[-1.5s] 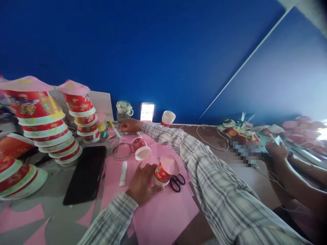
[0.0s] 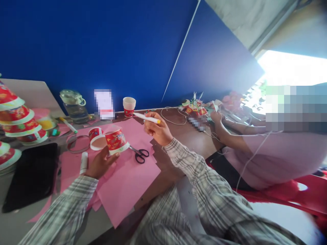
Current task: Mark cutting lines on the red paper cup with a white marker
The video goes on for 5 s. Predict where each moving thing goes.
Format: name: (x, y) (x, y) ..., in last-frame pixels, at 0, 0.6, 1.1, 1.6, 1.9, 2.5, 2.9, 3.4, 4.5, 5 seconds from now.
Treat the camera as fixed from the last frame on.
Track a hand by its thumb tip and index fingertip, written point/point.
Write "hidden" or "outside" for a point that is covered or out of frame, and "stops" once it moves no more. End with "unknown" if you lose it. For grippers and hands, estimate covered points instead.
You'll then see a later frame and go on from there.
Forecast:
white marker with yellow end: (147, 118) (141, 146) (140, 147) stops
right hand: (146, 122)/(144, 116) (140, 146)/(133, 143) (137, 148)/(131, 145) (137, 149)/(131, 146) (136, 149)/(131, 146) (137, 148)/(130, 146) (137, 148)/(131, 146) (137, 147)/(132, 145) (137, 149)/(131, 148) (137, 149)/(131, 148)

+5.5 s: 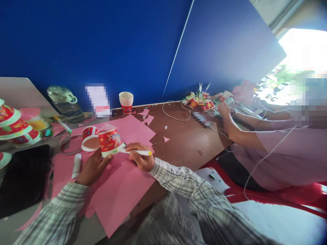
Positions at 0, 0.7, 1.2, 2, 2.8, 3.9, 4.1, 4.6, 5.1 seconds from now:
white marker with yellow end: (137, 152) (135, 155) (135, 155) (138, 151) (137, 153) (136, 152) (137, 153) (137, 143) (135, 145)
left hand: (111, 155)/(110, 151) (112, 155)/(111, 149) (112, 155)/(111, 149) (113, 155)/(111, 150) (113, 156)/(111, 150) (113, 155)/(111, 149) (113, 155)/(111, 149) (116, 158)/(112, 146) (114, 155)/(111, 143)
right hand: (131, 152)/(126, 150) (129, 156)/(124, 154) (129, 156)/(124, 154) (133, 151)/(127, 148) (131, 153)/(125, 151) (130, 153)/(125, 150) (131, 153)/(125, 151) (131, 147)/(131, 134) (128, 151)/(128, 137)

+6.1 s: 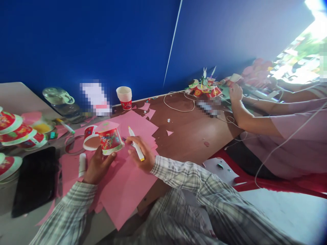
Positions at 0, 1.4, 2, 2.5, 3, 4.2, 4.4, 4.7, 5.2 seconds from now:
red paper cup with pink paper base: (110, 138) (115, 135) (116, 140) (116, 138) (112, 137) (118, 137) (117, 138) (111, 136) (112, 136)
white marker with yellow end: (136, 144) (134, 139) (132, 140) (134, 142) (144, 145) (136, 138) (135, 140) (141, 143) (136, 155)
right hand: (131, 152)/(127, 140) (128, 145)/(129, 130) (125, 148)/(127, 132) (126, 144)/(126, 132) (138, 144)/(133, 140) (129, 146)/(131, 130) (128, 146)/(129, 131) (135, 146)/(131, 138) (137, 156)/(147, 158)

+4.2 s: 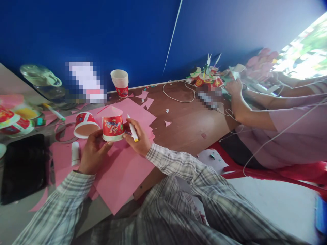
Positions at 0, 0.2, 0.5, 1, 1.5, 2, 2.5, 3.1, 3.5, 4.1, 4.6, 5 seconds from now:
red paper cup with pink paper base: (112, 126) (111, 127) (105, 124) stops
white marker with yellow end: (132, 128) (131, 129) (137, 133) (132, 145) stops
right hand: (125, 135)/(127, 119) (124, 136)/(125, 120) (131, 136)/(126, 127) (133, 146)/(143, 148) (122, 147)/(118, 140) (121, 148)/(117, 142) (121, 148)/(118, 141) (134, 145)/(140, 147) (123, 145)/(120, 142) (122, 147)/(117, 141) (123, 146)/(121, 145) (123, 146)/(118, 141)

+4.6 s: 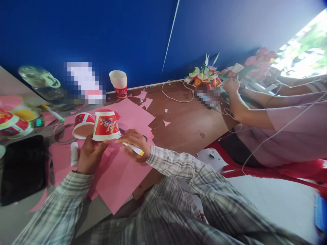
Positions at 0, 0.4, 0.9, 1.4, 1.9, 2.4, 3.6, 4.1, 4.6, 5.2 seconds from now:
red paper cup with pink paper base: (106, 125) (106, 124) (106, 125) (106, 125) (110, 125) (110, 126) (110, 129) (109, 128) (111, 130) (112, 131)
white marker with yellow end: (131, 146) (131, 145) (132, 145) (132, 142) (130, 132) (131, 132) (130, 133) (130, 132) (134, 131) (131, 141)
right hand: (122, 146)/(120, 145) (122, 146)/(117, 141) (123, 146)/(118, 144) (125, 143)/(120, 139) (123, 139)/(123, 124) (124, 139)/(124, 123) (124, 140)/(123, 125) (124, 140)/(123, 125) (127, 138)/(125, 124) (124, 144)/(119, 134)

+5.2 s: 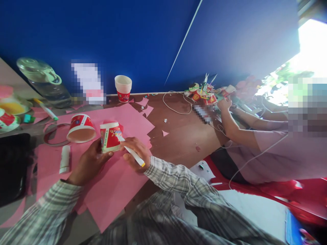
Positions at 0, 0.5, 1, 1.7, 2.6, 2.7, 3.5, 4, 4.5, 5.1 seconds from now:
right hand: (125, 155)/(121, 143) (126, 153)/(122, 148) (126, 150)/(122, 146) (127, 146)/(123, 141) (128, 146)/(124, 143) (127, 146)/(124, 143) (125, 149)/(121, 143) stops

